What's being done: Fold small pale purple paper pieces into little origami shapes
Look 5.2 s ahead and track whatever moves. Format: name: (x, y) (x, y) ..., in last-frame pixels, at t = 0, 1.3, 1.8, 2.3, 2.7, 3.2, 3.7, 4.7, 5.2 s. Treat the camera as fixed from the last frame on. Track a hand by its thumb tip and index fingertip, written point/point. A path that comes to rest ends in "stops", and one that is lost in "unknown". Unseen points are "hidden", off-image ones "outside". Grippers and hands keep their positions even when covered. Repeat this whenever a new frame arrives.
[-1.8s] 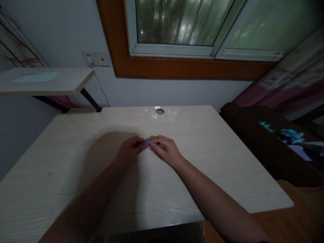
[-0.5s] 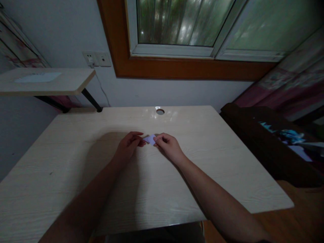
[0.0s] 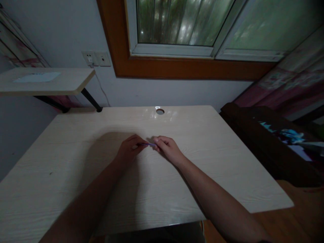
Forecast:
left hand: (146, 146)/(148, 145) (144, 141)/(145, 147) (143, 140)/(143, 145) (137, 137)/(140, 141) (145, 141)/(146, 141) (148, 147)/(147, 151) (148, 145)/(147, 151) stops
right hand: (155, 139)/(156, 148) (154, 142)/(155, 146) (155, 141)/(155, 145) (156, 139)/(157, 144) (153, 142)/(153, 146) (150, 145)/(150, 147) (151, 143)/(150, 146) stops

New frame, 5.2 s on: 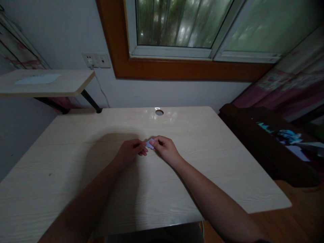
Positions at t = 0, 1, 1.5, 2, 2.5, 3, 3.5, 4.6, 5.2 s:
pale purple folded origami paper: (150, 144) (149, 142) (149, 141) (147, 145) (147, 143) (147, 143) (148, 143) (151, 137) (150, 137)
left hand: (147, 144)/(147, 150) (144, 142)/(146, 147) (141, 139)/(145, 146) (147, 146)/(147, 148) (146, 145)/(146, 148) (147, 146)/(148, 150) (145, 143)/(146, 149) (140, 140)/(142, 143) (139, 137)/(143, 138)
right hand: (150, 142)/(151, 146) (153, 139)/(152, 144) (153, 139)/(152, 143) (149, 144)/(149, 147) (152, 141)/(151, 143) (150, 144)/(149, 147) (152, 141)/(151, 145) (156, 137)/(155, 140) (155, 137)/(154, 141)

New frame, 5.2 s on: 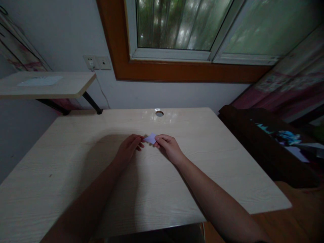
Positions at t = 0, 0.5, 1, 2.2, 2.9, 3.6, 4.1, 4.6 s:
left hand: (140, 138)/(144, 139) (146, 145)/(146, 147) (144, 143)/(144, 148) (142, 141)/(143, 144) (142, 141)/(141, 144) (141, 140)/(143, 145) (139, 139)/(143, 147) (140, 139)/(143, 148)
right hand: (156, 138)/(154, 142) (152, 143)/(150, 146) (154, 142)/(152, 143) (156, 140)/(155, 141) (156, 140)/(155, 141) (157, 140)/(156, 141) (158, 139)/(156, 138) (153, 147)/(149, 146)

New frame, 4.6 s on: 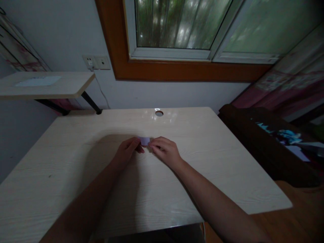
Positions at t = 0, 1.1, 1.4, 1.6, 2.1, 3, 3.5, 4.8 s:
pale purple folded origami paper: (145, 141) (144, 148) (146, 142) (147, 142) stops
left hand: (139, 139)/(143, 148) (145, 146)/(143, 152) (145, 146)/(142, 141) (144, 144)/(140, 138) (145, 148)/(141, 141) (146, 148)/(145, 146) (146, 147)/(141, 145) (146, 148)/(145, 146)

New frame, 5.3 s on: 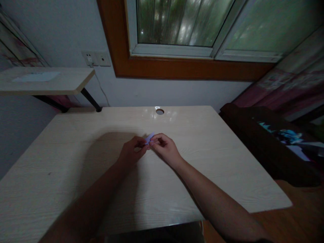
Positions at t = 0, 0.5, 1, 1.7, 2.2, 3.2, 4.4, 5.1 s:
left hand: (148, 147)/(145, 143) (149, 146)/(145, 143) (148, 146)/(144, 143) (149, 147)/(144, 142) (150, 146)/(141, 137) (150, 146)/(144, 136) stops
right hand: (151, 144)/(152, 141) (152, 143)/(153, 138) (152, 142)/(156, 138) (152, 142)/(155, 139) (152, 142)/(155, 138) (151, 142)/(154, 138) (152, 143)/(156, 137) (151, 142)/(155, 133)

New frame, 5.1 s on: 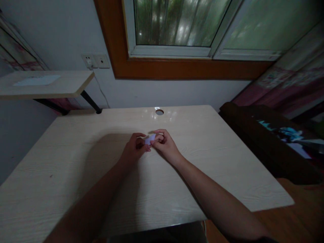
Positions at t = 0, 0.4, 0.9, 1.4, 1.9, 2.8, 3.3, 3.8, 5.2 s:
left hand: (149, 146)/(145, 137) (145, 143)/(141, 135) (148, 146)/(144, 136) (144, 144)/(141, 135) (148, 144)/(146, 145) (149, 144)/(147, 148) (148, 143)/(146, 146) (147, 144)/(144, 144) (148, 145)/(145, 148)

